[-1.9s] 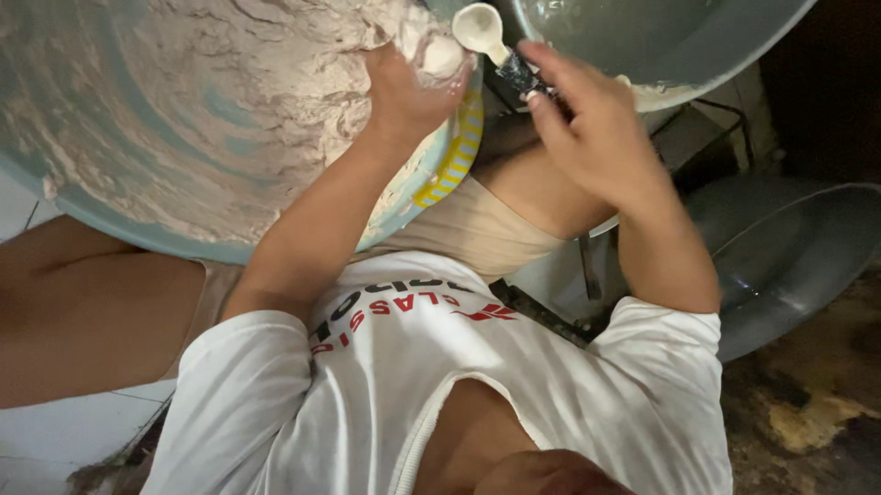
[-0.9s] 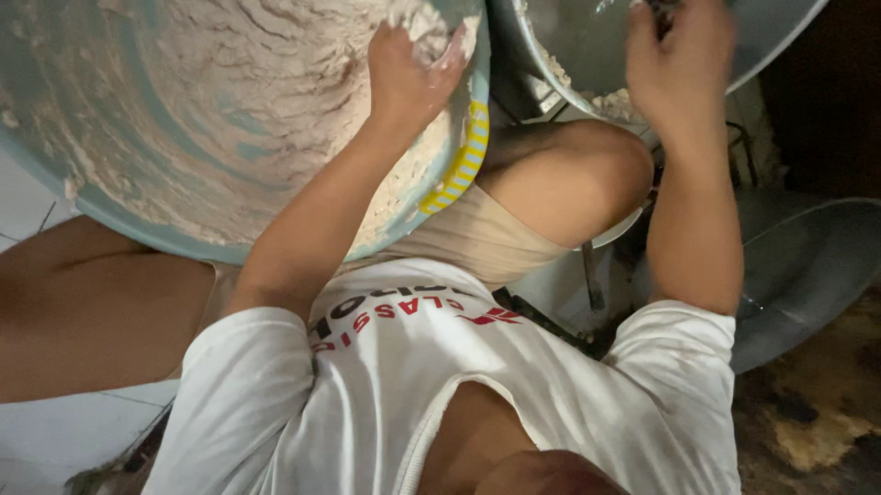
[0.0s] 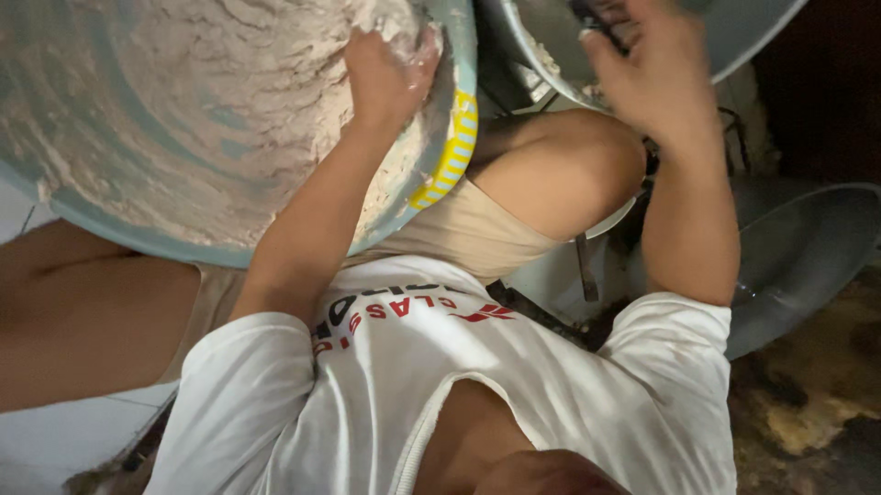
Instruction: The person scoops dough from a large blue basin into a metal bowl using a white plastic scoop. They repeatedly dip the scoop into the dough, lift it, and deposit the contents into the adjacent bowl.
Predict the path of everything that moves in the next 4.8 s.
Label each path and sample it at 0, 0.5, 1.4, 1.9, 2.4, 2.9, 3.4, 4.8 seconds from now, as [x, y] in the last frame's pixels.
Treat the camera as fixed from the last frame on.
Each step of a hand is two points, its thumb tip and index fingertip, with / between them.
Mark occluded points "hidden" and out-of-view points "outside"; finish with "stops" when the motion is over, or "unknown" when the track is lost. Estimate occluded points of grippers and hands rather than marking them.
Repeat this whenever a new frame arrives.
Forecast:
white plastic scoop with black handle: [588, 11] [489, 76] [488, 74] [579, 4] outside [506, 51] [558, 25] outside
left hand: [435, 37]/[417, 33] [467, 53]/[449, 46] [466, 65]/[454, 43] [197, 15]/outside [378, 110]/[360, 101] [464, 54]/[448, 28] [431, 42]/[392, 42] [433, 36]/[419, 40]
right hand: [589, 29]/outside [520, 112]/[504, 68] [515, 113]/[510, 66] [582, 49]/[583, 1] outside [535, 98]/[529, 50] [574, 73]/[572, 18] [602, 31]/outside

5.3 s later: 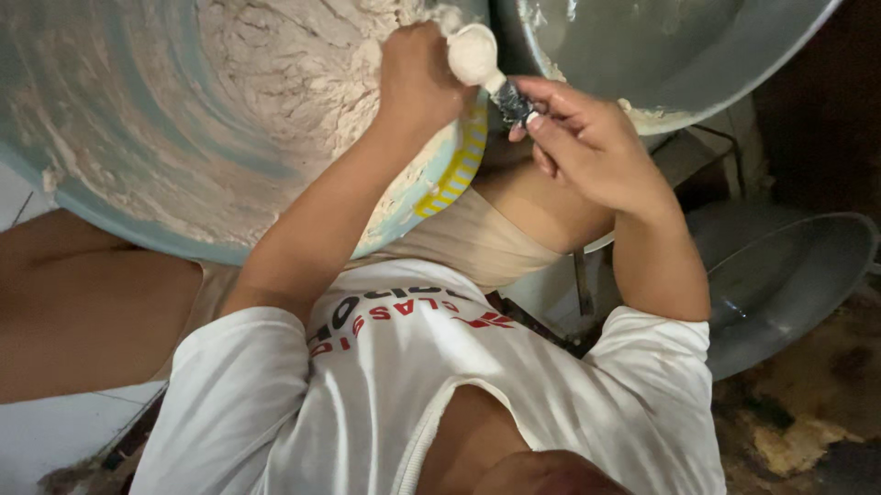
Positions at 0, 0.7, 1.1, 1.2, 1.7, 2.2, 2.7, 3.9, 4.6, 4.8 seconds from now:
white plastic scoop with black handle: [500, 89] [512, 77] [517, 67] [565, 29] [661, 1] [493, 83] [614, 20] [517, 78] [595, 10] [623, 7]
left hand: [463, 68]/[444, 54] [481, 62]/[463, 51] [365, 36]/[342, 22] [280, 10]/[258, 0] [456, 48]/[442, 40] [466, 62]/[451, 51] [453, 54]/[436, 51] [476, 68]/[457, 55] [332, 76]/[321, 79] [426, 78]/[399, 58]
right hand: [536, 121]/[519, 74] [542, 124]/[540, 70] [551, 105]/[538, 65] [579, 71]/[574, 29] [642, 18]/outside [526, 116]/[515, 80] [605, 49]/[605, 11] [549, 118]/[548, 69] [592, 34]/[593, 3] [613, 11]/outside

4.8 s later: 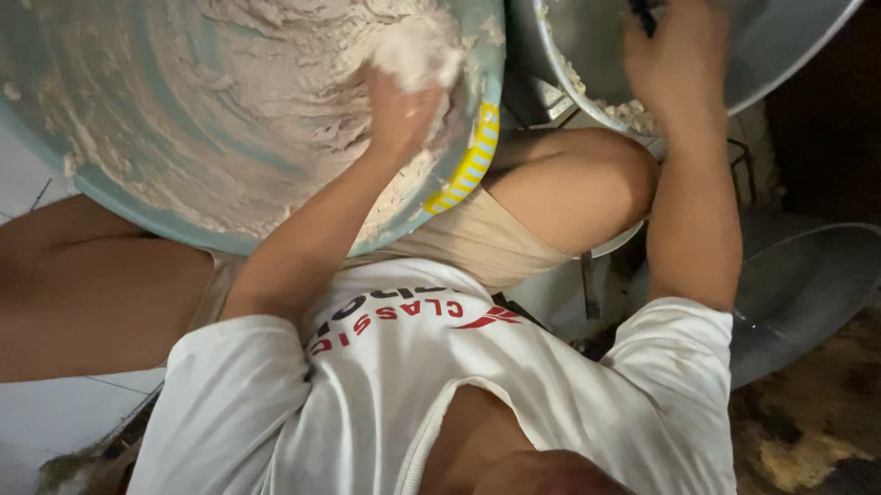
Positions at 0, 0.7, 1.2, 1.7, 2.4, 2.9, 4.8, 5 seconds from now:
white plastic scoop with black handle: [641, 11] [521, 89] [606, 42] [522, 81] [645, 26] [520, 87] outside [671, 9]
left hand: [440, 77]/[414, 56] [475, 66]/[454, 52] [469, 62]/[460, 48] [434, 48]/[405, 19] [468, 51]/[459, 42] [481, 61]/[450, 53] unknown
right hand: [631, 14]/outside [557, 120]/[543, 77] [606, 82]/[612, 34] [558, 113]/[542, 74] [639, 53]/[645, 24] [549, 120]/[538, 80] [685, 41]/outside [674, 57]/outside

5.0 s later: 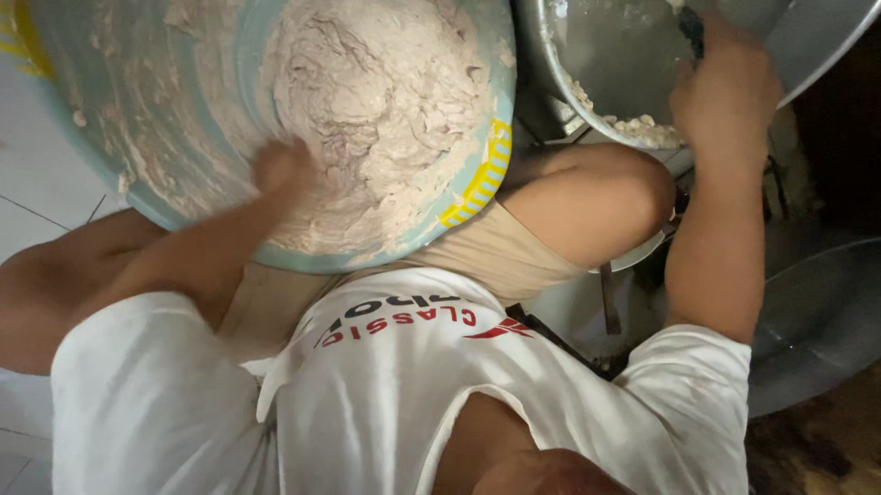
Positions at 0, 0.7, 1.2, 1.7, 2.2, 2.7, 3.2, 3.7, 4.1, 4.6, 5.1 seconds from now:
white plastic scoop with black handle: [690, 23] [548, 103] [592, 68] [551, 98] [600, 68] [543, 102] [555, 90] [662, 34] [548, 92] [589, 77] [550, 94]
left hand: [310, 126]/[293, 136] [510, 94]/[494, 71] [470, 74]/[439, 69] [508, 92]/[491, 76] [471, 74]/[443, 72] [506, 91]/[486, 72] [397, 26]/[370, 14] [470, 82]/[455, 72] [513, 88]/[496, 67] [459, 57]/[431, 55] [505, 88]/[489, 71]
right hand: [694, 70]/[703, 13] [575, 145]/[569, 105] [603, 114]/[606, 62] [577, 143]/[581, 97] [610, 112]/[614, 61] [578, 147]/[577, 96] [586, 124]/[570, 86] [647, 31]/[661, 11] [574, 135]/[575, 94] [608, 120]/[605, 78] [582, 138]/[584, 92]

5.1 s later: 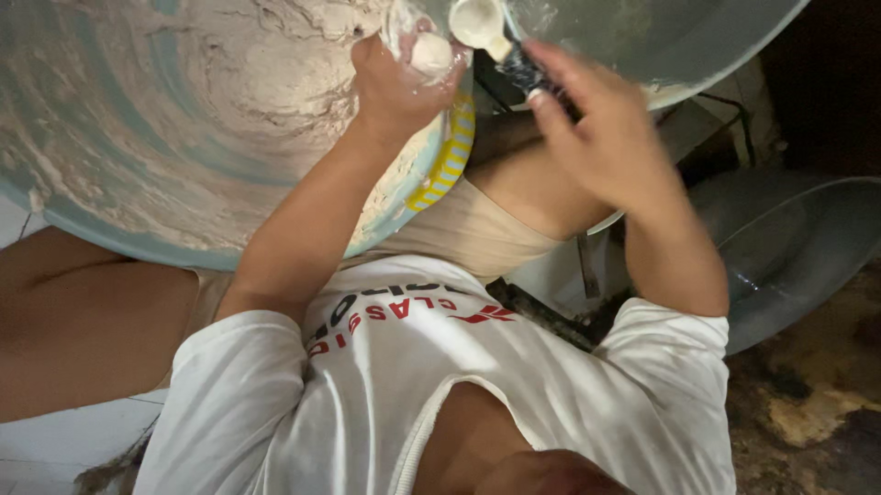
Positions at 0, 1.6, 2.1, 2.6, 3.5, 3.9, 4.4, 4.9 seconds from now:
white plastic scoop with black handle: [507, 55] [466, 80] outside outside [512, 62] [468, 84] outside outside
left hand: [460, 49]/[440, 31] [443, 67]/[429, 54] unknown
right hand: [544, 101]/[542, 50] [498, 117]/[488, 69] [651, 5]/outside [657, 15]/outside [540, 105]/[541, 56] [501, 121]/[482, 72] outside [603, 32]/outside

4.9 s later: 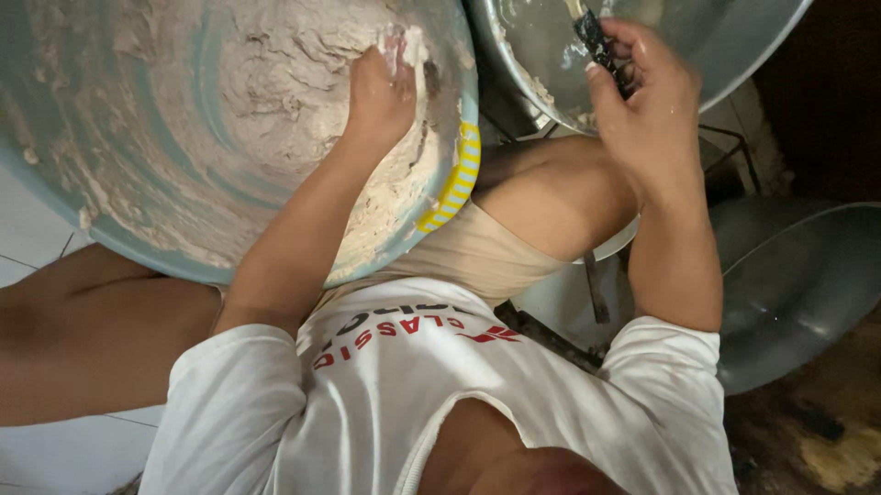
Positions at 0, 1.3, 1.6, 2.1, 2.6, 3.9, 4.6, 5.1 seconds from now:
white plastic scoop with black handle: [586, 25] [496, 100] [474, 127] [564, 51] [498, 98] hidden [559, 66] [500, 103]
left hand: [404, 64]/[406, 45] [463, 99]/[445, 77] [454, 114]/[441, 94] [420, 78]/[405, 79] [462, 90]/[437, 88] [442, 85]/[424, 76] [427, 69]/[395, 79] [472, 99]/[448, 87]
right hand: [597, 71]/[605, 29] [524, 137]/[519, 89] [503, 155]/[486, 114] [581, 91]/[579, 47] [532, 139]/[532, 92] [612, 7]/[612, 19] [570, 110]/[568, 60] [533, 147]/[528, 96]

